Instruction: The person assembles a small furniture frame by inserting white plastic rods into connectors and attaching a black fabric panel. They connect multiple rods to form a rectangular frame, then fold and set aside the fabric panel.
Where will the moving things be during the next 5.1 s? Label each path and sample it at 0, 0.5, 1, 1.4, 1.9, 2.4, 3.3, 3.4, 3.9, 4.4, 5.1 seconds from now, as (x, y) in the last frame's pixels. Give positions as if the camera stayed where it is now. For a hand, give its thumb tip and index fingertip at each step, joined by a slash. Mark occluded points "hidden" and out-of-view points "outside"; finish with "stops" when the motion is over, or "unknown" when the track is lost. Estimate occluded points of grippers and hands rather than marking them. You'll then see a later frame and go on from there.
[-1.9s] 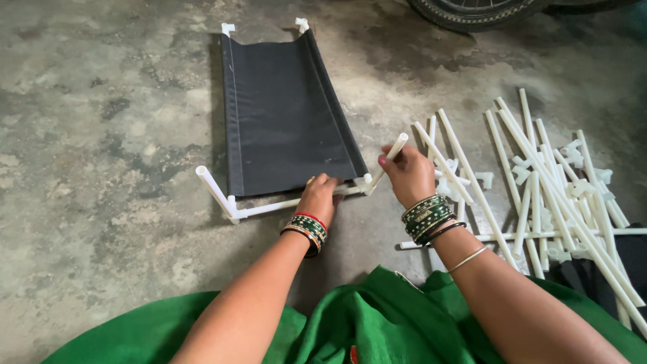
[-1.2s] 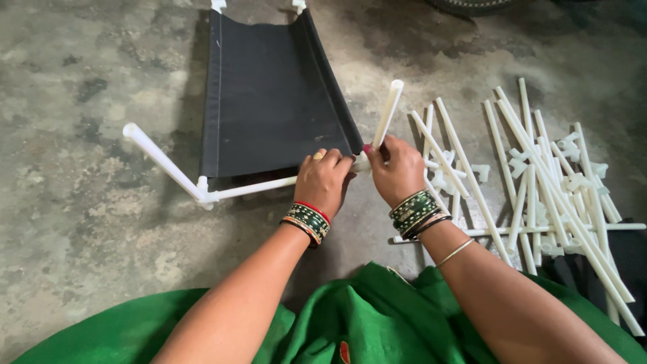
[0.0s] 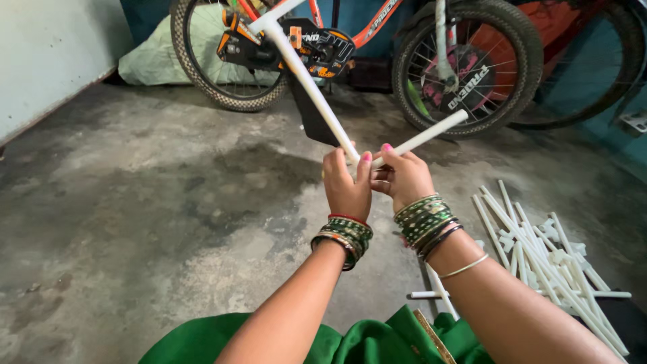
black fabric panel: (313, 113) (383, 61) (438, 116) (425, 126) (362, 158) (354, 167) (374, 160) (368, 161) (368, 158) (354, 165) (402, 167)
short white plastic rod: (420, 139) (430, 163) (426, 208) (433, 193) (433, 200) (437, 203) (451, 193) (445, 198) (449, 192) (462, 199) hidden
short white plastic rod: (286, 7) outside (546, 115) (547, 117) (551, 171) (548, 161) (542, 129) (539, 145) (530, 133) (527, 150) (483, 200)
white rod with connectors on both ends: (310, 89) (415, 47) (459, 118) (469, 117) (488, 138) (483, 132) (480, 122) (479, 126) (472, 124) (471, 128) (426, 175)
left hand: (366, 157)/(351, 147) (394, 119)/(383, 120) (415, 145)/(409, 137) (422, 152)/(429, 140) (438, 139)/(440, 136) (431, 133)/(435, 134) (441, 140)/(442, 139) (436, 134)/(439, 134) (438, 140)/(439, 138) (430, 134)/(434, 135) (380, 175)/(387, 174)
right hand: (387, 146)/(377, 155) (482, 163)/(468, 163) (419, 195)/(405, 213) (426, 192)/(435, 199) (433, 185)/(420, 200) (434, 174)/(423, 193) (428, 174)/(427, 187) (430, 171)/(426, 185) (424, 173)/(431, 185) (431, 180)/(441, 182) (475, 223)/(493, 214)

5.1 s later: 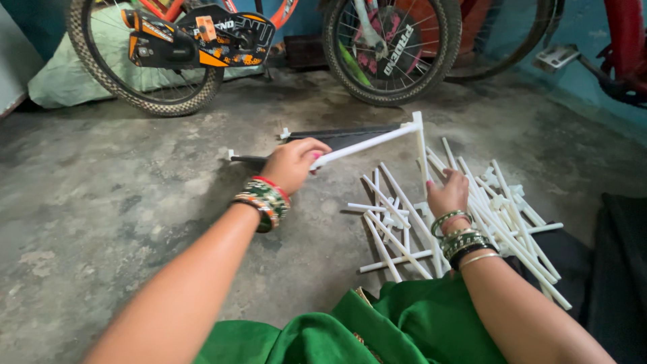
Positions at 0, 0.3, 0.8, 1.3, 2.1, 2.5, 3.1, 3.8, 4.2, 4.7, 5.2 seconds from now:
black fabric panel: (339, 141) (320, 157) (356, 132) (307, 150) (306, 161) (299, 164) (289, 165) (300, 156) (297, 156) (305, 145) (304, 143)
short white plastic rod: (423, 162) (403, 199) (416, 193) (395, 204) (375, 190) (369, 184) (366, 181) (365, 191) (366, 177) stops
white rod with connectors on both ends: (364, 145) (337, 169) (333, 154) (321, 159) (294, 187) (286, 197) (277, 202) (278, 207) (283, 196) hidden hidden
left hand: (317, 153)/(326, 150) (277, 170)/(287, 169) (341, 146)/(333, 138) (386, 158)/(377, 146) (366, 145)/(358, 146) (355, 144)/(349, 146) (346, 139)/(339, 144) (343, 148)/(336, 151) stops
right hand: (431, 183)/(447, 172) (409, 171)/(396, 172) (410, 155)/(402, 164) (392, 168)/(381, 170) (372, 181)/(359, 196) (359, 188)/(362, 190) (361, 193)/(368, 195) (366, 193)/(353, 201) (368, 189)/(377, 184) (367, 186)/(378, 182) (368, 187)/(382, 190)

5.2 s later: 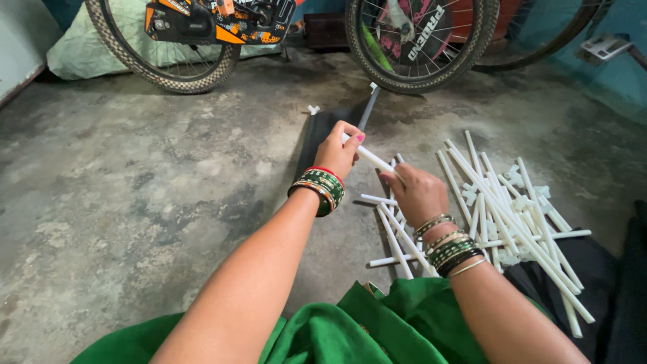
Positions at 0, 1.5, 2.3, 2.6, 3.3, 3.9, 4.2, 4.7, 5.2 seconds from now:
black fabric panel: (321, 129) (393, 119) (454, 150) (498, 165) (476, 160) (479, 146) (490, 156) (480, 165) (491, 173)
white rod with connectors on both ends: hidden (328, 204) (367, 137) (377, 165) (363, 136) (366, 150) (372, 164) (368, 145) (383, 169)
left hand: (361, 136)/(357, 138) (260, 128)/(271, 131) (391, 177)/(393, 165) (382, 160)/(384, 162) (383, 166)/(389, 158) (400, 180)/(401, 174) (404, 167)/(398, 171) (394, 151)/(394, 156) (414, 195)/(405, 195)
right hand: (385, 177)/(400, 181) (405, 189)/(392, 190) (448, 162)/(437, 155) (451, 158)/(444, 155) (449, 159)/(441, 155) (461, 155)/(454, 152) (461, 159)/(456, 155) (455, 159)/(421, 161) (476, 184)/(454, 177)

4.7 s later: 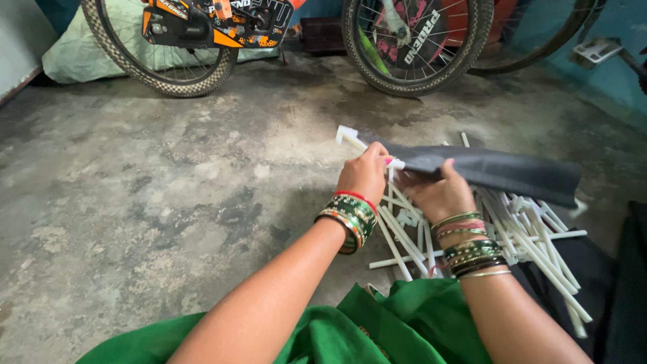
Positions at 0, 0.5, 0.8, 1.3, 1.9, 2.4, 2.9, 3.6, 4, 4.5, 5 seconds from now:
black fabric panel: (475, 168) (485, 176) (510, 183) (507, 175) (445, 170) (458, 182) (442, 181) (460, 166) (459, 167) (439, 147) (436, 143)
white rod with connectors on both ends: (364, 148) (379, 172) (384, 189) (390, 177) (358, 162) (328, 180) (335, 174) (336, 114) (346, 162) (330, 193) (333, 181)
long white rod with one connector: hidden hidden hidden hidden hidden hidden (491, 161) (485, 159) (489, 164) (459, 148) (458, 143)
left hand: (390, 154)/(390, 159) (410, 198)/(401, 198) (410, 189)/(405, 189) (417, 211)/(423, 182) (362, 163)/(366, 139) (312, 134)/(307, 119) (304, 107)/(303, 99) (362, 174)/(355, 177) (369, 166)/(345, 142) (376, 189)/(365, 165) (370, 181)/(366, 168)
right hand: (450, 162)/(416, 164) (470, 187)/(448, 179) (475, 189)/(450, 183) (488, 175)/(453, 172) (465, 155)/(446, 158) (444, 175)/(432, 183) (409, 190)/(405, 196) (421, 172)/(410, 173) (431, 166)/(418, 166) (429, 160)/(422, 165) (431, 152)/(420, 157)

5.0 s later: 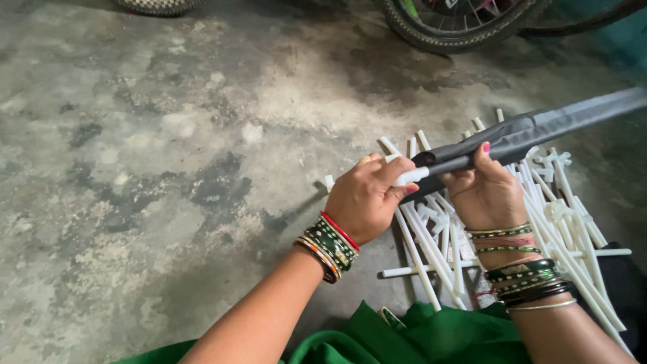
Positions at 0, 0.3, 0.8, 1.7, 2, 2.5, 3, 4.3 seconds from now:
black fabric panel: (511, 140) (505, 145) (522, 147) (558, 156) (556, 151) (518, 166) (561, 166) (515, 145)
white rod with connectors on both ends: (359, 181) hidden hidden hidden hidden (573, 150) outside (572, 153)
long white rod with one connector: (531, 138) (518, 157) (534, 148) (577, 157) (565, 156) (545, 166) (557, 172) (537, 150)
left hand: (412, 186)/(410, 169) (418, 169)/(429, 155) (457, 176)/(449, 161) (478, 180)/(496, 148) (477, 138)/(476, 135) (407, 143)/(412, 154) (456, 147)/(440, 123) (429, 134)/(413, 145)
right hand: (486, 143)/(470, 148) (489, 140)/(457, 139) (507, 139)/(482, 126) (543, 144)/(518, 122) (535, 140)/(511, 120) (491, 149)/(473, 137) (507, 161)/(478, 159) (504, 143)/(490, 134)

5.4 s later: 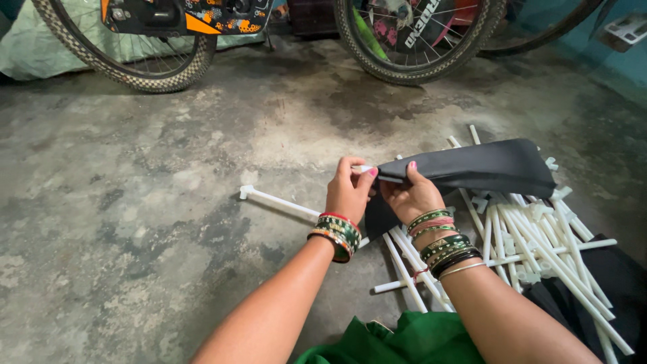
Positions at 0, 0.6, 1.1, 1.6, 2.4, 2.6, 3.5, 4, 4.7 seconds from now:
black fabric panel: (460, 172) (428, 182) (422, 182) (432, 171) (423, 175) (425, 178) (342, 189) (262, 188) (241, 220)
long white rod with one connector: (460, 182) (449, 178) (443, 177) (459, 155) (471, 174) (483, 168) (409, 172) (452, 184) (462, 227)
left hand: (372, 172)/(363, 167) (306, 152)/(310, 161) (298, 146)/(295, 148) (296, 140)/(297, 148) (333, 158)/(330, 161) (318, 153)/(305, 142) (269, 176)/(270, 168) (167, 182)/(171, 178) (184, 220)/(186, 212)
right hand: (413, 164)/(399, 167) (488, 181)/(477, 172) (491, 174)/(479, 168) (476, 151)/(460, 149) (454, 159)/(442, 159) (447, 158)/(436, 160) (537, 167)/(514, 160) (555, 211)/(564, 217) (587, 203)/(573, 199)

